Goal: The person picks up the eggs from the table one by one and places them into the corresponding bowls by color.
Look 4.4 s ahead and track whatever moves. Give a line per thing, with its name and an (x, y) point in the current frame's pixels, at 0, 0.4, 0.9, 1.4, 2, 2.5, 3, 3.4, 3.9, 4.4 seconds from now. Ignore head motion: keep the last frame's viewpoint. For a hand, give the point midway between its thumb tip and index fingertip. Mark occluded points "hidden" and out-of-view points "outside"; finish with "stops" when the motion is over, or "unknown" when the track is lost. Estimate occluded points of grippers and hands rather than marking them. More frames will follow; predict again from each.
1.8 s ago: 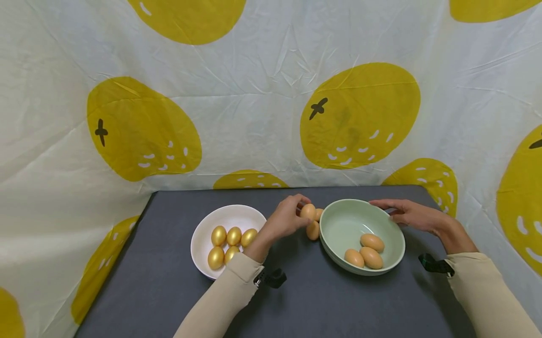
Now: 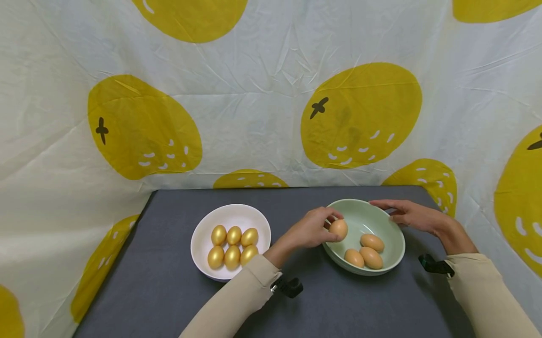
brown egg: (338, 229) (343, 231) (345, 232) (347, 233) (348, 236) (349, 243) (343, 248) stops
left hand: (348, 231) (352, 232) (354, 233) (356, 234) (357, 237) (356, 242) (354, 238) (338, 219) (319, 219) (319, 224)

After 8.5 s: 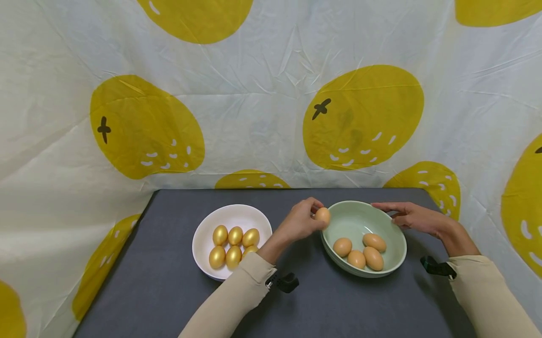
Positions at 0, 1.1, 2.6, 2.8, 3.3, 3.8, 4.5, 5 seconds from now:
brown egg: (323, 217) (338, 223) (351, 233) (353, 233) (357, 235) (358, 241) stops
left hand: (330, 217) (346, 223) (360, 233) (361, 233) (366, 236) stops

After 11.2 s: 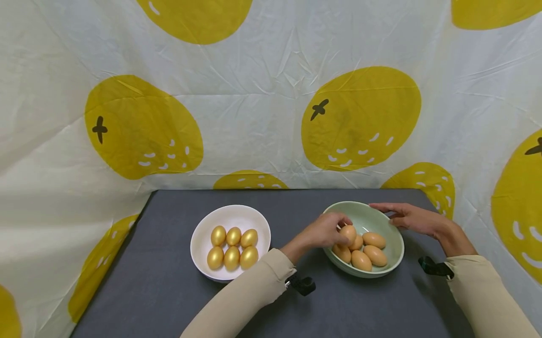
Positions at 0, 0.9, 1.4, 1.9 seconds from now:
brown egg: (347, 235) (354, 239) (356, 241) hidden

